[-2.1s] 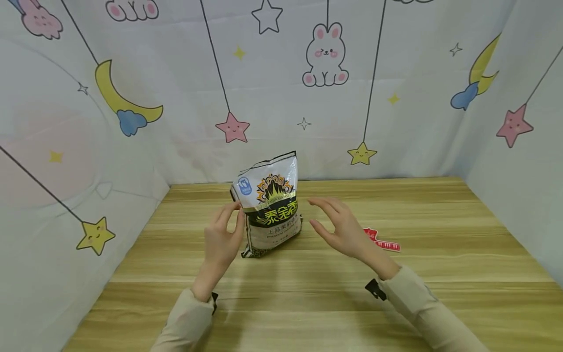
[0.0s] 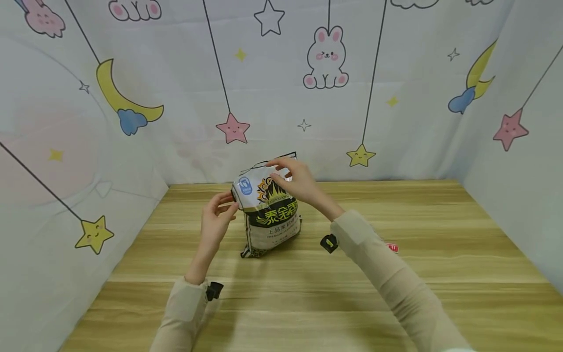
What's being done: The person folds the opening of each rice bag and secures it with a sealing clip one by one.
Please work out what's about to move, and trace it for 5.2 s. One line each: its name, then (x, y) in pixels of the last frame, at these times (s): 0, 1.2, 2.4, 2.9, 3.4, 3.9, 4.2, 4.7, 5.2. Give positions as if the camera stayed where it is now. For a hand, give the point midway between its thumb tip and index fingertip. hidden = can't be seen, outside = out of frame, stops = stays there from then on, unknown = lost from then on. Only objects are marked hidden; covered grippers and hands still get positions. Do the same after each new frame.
right hand: (264, 170) (244, 168) (245, 170) (246, 170) (247, 170) (245, 171) (244, 174) (245, 174) (248, 170)

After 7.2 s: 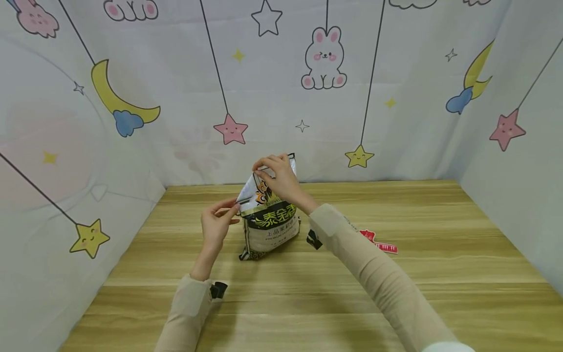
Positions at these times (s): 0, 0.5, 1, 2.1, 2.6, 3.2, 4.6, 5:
right hand: (251, 172) (251, 171) (254, 175) (271, 193) (283, 200) (300, 207) (337, 224) (346, 227)

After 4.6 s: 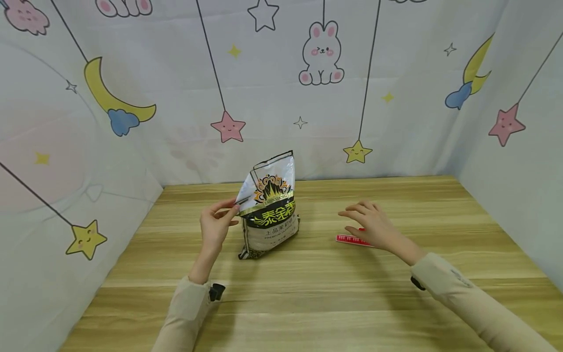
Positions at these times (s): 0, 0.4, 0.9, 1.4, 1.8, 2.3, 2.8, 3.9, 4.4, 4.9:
red and white sealing clip: (362, 241) (362, 241) (362, 241) (362, 241) (366, 237) (365, 238) (364, 238) (364, 238) (360, 226) (355, 213)
right hand: (336, 221) (345, 224) (351, 227) (353, 231) (354, 233) (355, 234) (355, 235) (354, 232) (354, 219) (350, 205)

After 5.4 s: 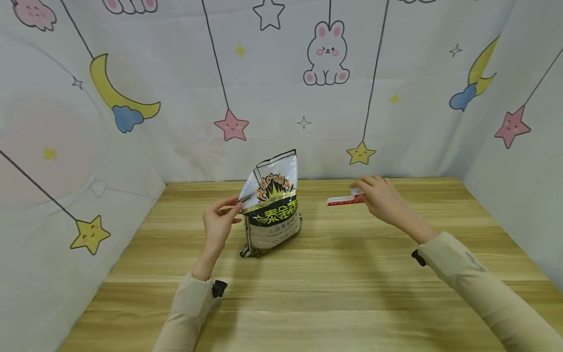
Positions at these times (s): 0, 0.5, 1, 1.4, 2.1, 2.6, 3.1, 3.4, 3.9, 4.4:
red and white sealing clip: (357, 198) (349, 188) (339, 178) (326, 170) (305, 158) (291, 150) (281, 148) (277, 150) (273, 152) (269, 156)
right hand: (348, 192) (342, 181) (330, 173) (319, 164) (298, 152) (283, 148) (274, 144) (268, 145) (262, 148) (257, 150)

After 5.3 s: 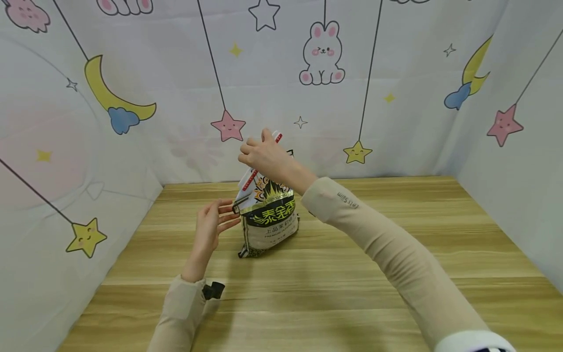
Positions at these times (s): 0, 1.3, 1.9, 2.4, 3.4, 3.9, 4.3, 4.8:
red and white sealing clip: (256, 165) (246, 183) stops
right hand: (244, 162) (233, 184) (230, 190) (231, 191) (242, 173) (249, 166) (251, 161) (251, 160)

